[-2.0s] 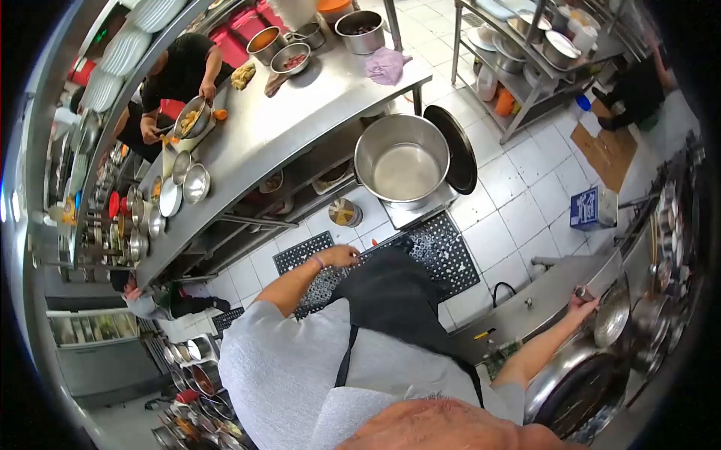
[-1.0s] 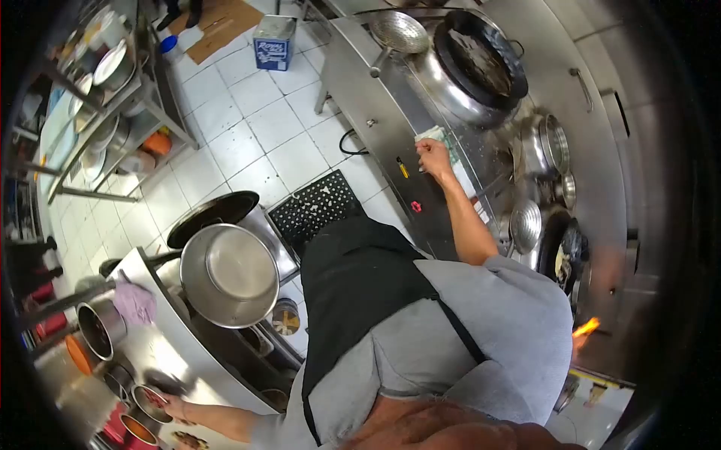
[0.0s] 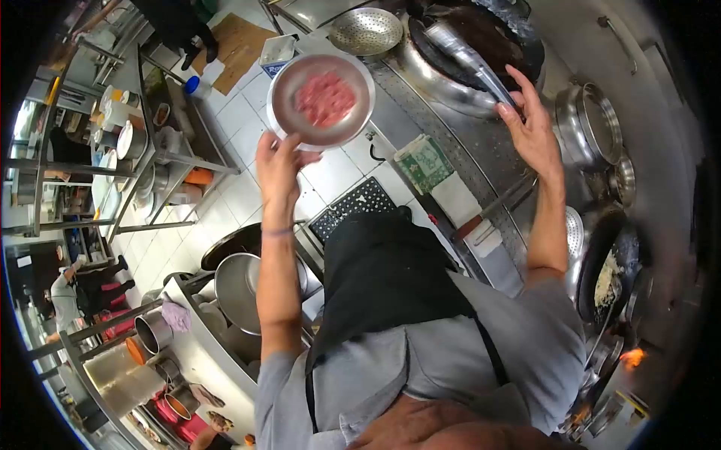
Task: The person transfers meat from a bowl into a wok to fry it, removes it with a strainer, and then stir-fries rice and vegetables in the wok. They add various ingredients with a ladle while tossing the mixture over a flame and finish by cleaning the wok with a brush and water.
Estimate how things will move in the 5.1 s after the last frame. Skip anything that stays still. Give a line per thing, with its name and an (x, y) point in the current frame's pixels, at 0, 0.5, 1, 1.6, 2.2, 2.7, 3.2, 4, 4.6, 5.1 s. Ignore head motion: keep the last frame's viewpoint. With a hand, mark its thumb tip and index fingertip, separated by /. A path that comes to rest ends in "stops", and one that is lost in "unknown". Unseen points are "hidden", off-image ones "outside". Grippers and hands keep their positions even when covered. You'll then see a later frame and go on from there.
small steel bowl: (321, 100) (414, 37) (384, 32) (397, 32) (416, 24) (385, 36) (405, 21) (386, 16) (361, 23) (355, 47)
meat pieces: (324, 99) (401, 49) (379, 52) (397, 56) (411, 53) (393, 65) (420, 58) (410, 56) (475, 33) (475, 33)
metal tongs: (473, 64) (470, 42) (494, 8) (472, 15) (436, 37) (504, 38) (453, 30) (418, 40) (432, 32) (516, 11)
left hand: (294, 135)/(290, 135) (377, 63)/(371, 64) (361, 55)/(354, 55) (376, 54)/(370, 54) (386, 47)/(381, 46) (365, 58)/(358, 58) (382, 47)/(378, 45) (375, 43)/(368, 44) (357, 49)/(352, 49) (338, 73)/(331, 75)
right hand: (501, 103)/(503, 78) (493, 52)/(493, 49) (506, 12)/(514, 13) (494, 22)/(501, 21) (461, 49)/(472, 43) (515, 40)/(523, 38) (480, 41)/(490, 40) (438, 54)/(453, 52) (461, 44)/(471, 44) (526, 29)/(535, 38)

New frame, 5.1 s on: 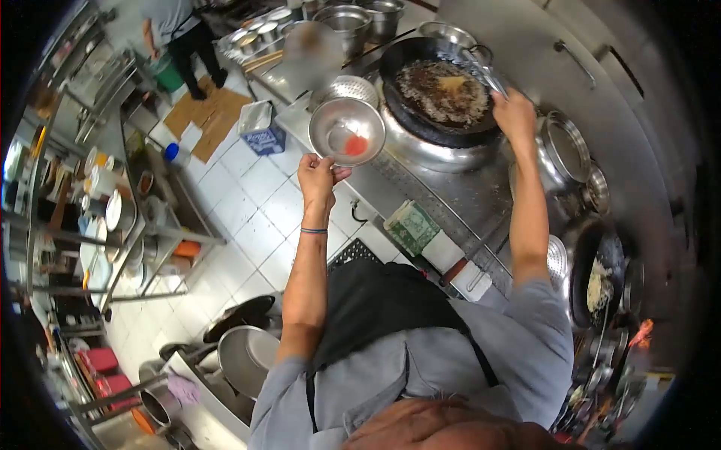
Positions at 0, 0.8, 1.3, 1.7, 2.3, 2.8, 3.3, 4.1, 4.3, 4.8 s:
small steel bowl: (347, 132) (264, 369) (225, 438) (205, 447) (205, 447) (205, 447) hidden hidden hidden hidden
metal tongs: (487, 73) (375, 204) (346, 257) (344, 292) (481, 163) (564, 152) (467, 206) (419, 226) stops
left hand: (330, 156)/(323, 158) (284, 388)/(284, 386) (243, 442)/(241, 438) (278, 342)/(277, 338) (329, 343)/(325, 341) (330, 329)/(331, 329) (320, 273)/(319, 270) (418, 211)/(427, 219) (420, 216)/(424, 223) (417, 227)/(415, 230)
right hand: (496, 91)/(504, 96) (397, 238)/(393, 230) (364, 290)/(362, 274) (358, 320)/(359, 295) (508, 190)/(506, 180) (566, 157)/(568, 161) (463, 221)/(475, 209) (423, 275)/(449, 263) (440, 293)/(464, 285) (457, 313)/(475, 304)

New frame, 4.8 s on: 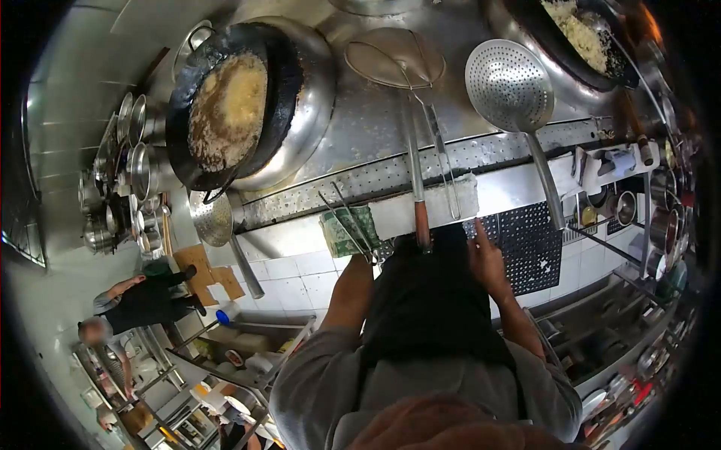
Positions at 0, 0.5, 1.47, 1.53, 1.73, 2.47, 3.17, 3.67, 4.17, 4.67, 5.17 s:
wire mesh strainer: (394, 57) (394, 57) (393, 57) (394, 54) outside (181, 55) (204, 113) (184, 129) hidden hidden hidden
left hand: (364, 204)/(370, 202) (371, 207)/(373, 205) (365, 290)/(365, 287) (367, 295)/(366, 293) (369, 297)/(369, 297) (360, 298)/(360, 299) (351, 289)/(353, 288) (366, 307)/(368, 306) (371, 306)/(375, 309) (381, 307)/(383, 310) (393, 301)/(391, 304)
right hand: (471, 246)/(480, 221) (483, 245)/(489, 226) (453, 185)/(456, 157) (451, 189)/(455, 161) (430, 210)/(438, 180) (252, 228)/(242, 200) (238, 241)/(232, 225) (183, 203)/(183, 201) outside outside (418, 6)/outside

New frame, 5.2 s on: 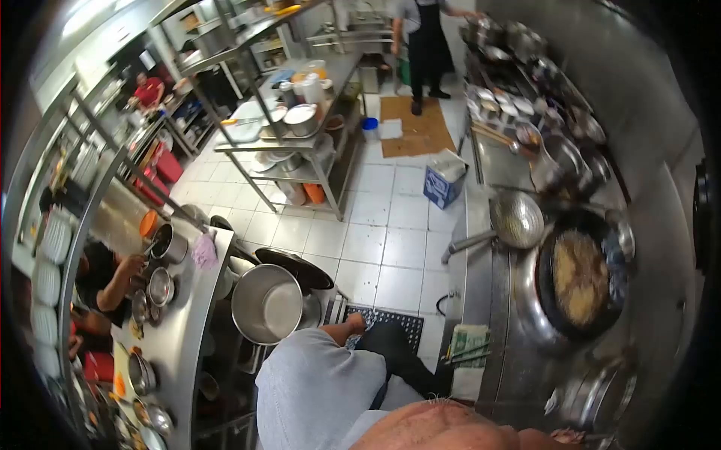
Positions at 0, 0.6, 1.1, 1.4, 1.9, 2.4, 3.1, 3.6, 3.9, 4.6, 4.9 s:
meat pieces: (580, 281) (580, 281) (580, 281) (580, 281) (580, 281) (580, 281) (573, 264) (580, 233) (535, 213) (515, 228) (517, 229)
wire mesh strainer: hidden (653, 334) (649, 321) (639, 319) (597, 302) (601, 279) (575, 270) (586, 239) (539, 210) (608, 236) (614, 353)
left hand: (362, 333)/(359, 328) (356, 324)/(349, 326) (364, 319)/(357, 320) (361, 325)/(354, 325) (399, 266)/(398, 268) (445, 235)/(444, 242) (480, 254)/(480, 257) (485, 263)/(481, 262) (487, 255)/(484, 254) (478, 252)/(478, 253) (452, 267)/(453, 276)
right hand: (580, 429)/(585, 426) (574, 390)/(584, 383) (565, 394)/(575, 387) (568, 388)/(575, 381) (576, 362)/(577, 356) (579, 342)/(581, 335) (558, 341)/(558, 332) (555, 328)/(557, 317) (517, 306)/(523, 295) (532, 334)/(546, 327) (520, 402)/(534, 402)

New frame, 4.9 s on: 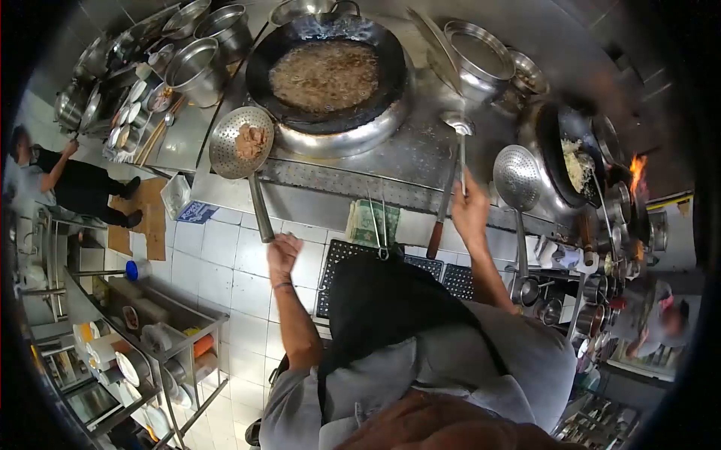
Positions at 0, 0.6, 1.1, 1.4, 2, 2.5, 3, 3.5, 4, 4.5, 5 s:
meat pieces: (250, 142) (250, 142) (250, 142) (250, 142) (227, 158) (220, 148) (211, 153) (198, 258) (270, 377) outside outside
perforated steel skimmer: (241, 142) (241, 142) (241, 142) (241, 142) (228, 150) (230, 144) (241, 140) stops
wire mesh strainer: (436, 51) (484, 124) stops
steel ladle with wooden grip: (449, 182) (451, 178) (465, 164) (410, 133) (271, 184) (257, 196) (260, 191) (269, 254) (321, 357) (392, 446) outside
left hand: (277, 232)/(287, 233) (388, 225)/(390, 225) (374, 217)/(373, 215) (273, 232)/(290, 231) (260, 223)/(258, 222) (259, 219)/(258, 215) (248, 220)/(263, 216) (366, 365)/(369, 362) (430, 371)/(432, 369) outside outside
right hand: (457, 185)/(463, 167) (438, 208)/(456, 187) (470, 209)/(472, 183) (413, 210)/(418, 181) (293, 213)/(293, 192) (278, 217)/(271, 214) (287, 206)/(271, 210) (302, 258)/(286, 259) (359, 351)/(342, 350) (422, 435)/(405, 434) outside

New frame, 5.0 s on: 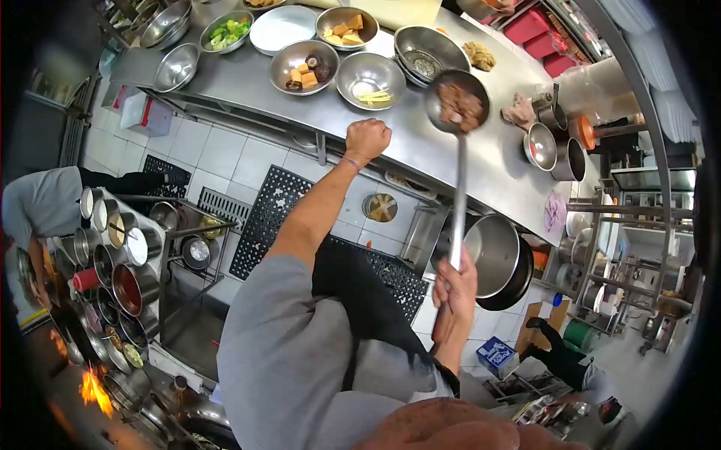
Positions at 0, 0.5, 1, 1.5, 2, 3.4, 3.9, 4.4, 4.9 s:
meat pieces: (458, 105) (366, 90) (366, 90) hidden hidden hidden hidden hidden hidden
steel ladle with wooden grip: (460, 197) (420, 134) (464, 200) (484, 412) (379, 448) (383, 440) stops
left hand: (386, 128)/(380, 133) (385, 128)/(380, 133) (388, 131)/(382, 134) (392, 126)/(379, 123) (452, 256)/(440, 252) (368, 365)/(372, 359) (255, 349)/(259, 344) (217, 350)/(214, 343) (211, 336)/(211, 328)
right hand: (442, 263)/(453, 236) (406, 206)/(422, 176) (437, 263)/(450, 237) (459, 408)/(464, 414) (395, 437)/(385, 448) (313, 380)/(304, 384) (209, 353)/(205, 355) (169, 414)/(168, 416) (169, 430)/(169, 434)

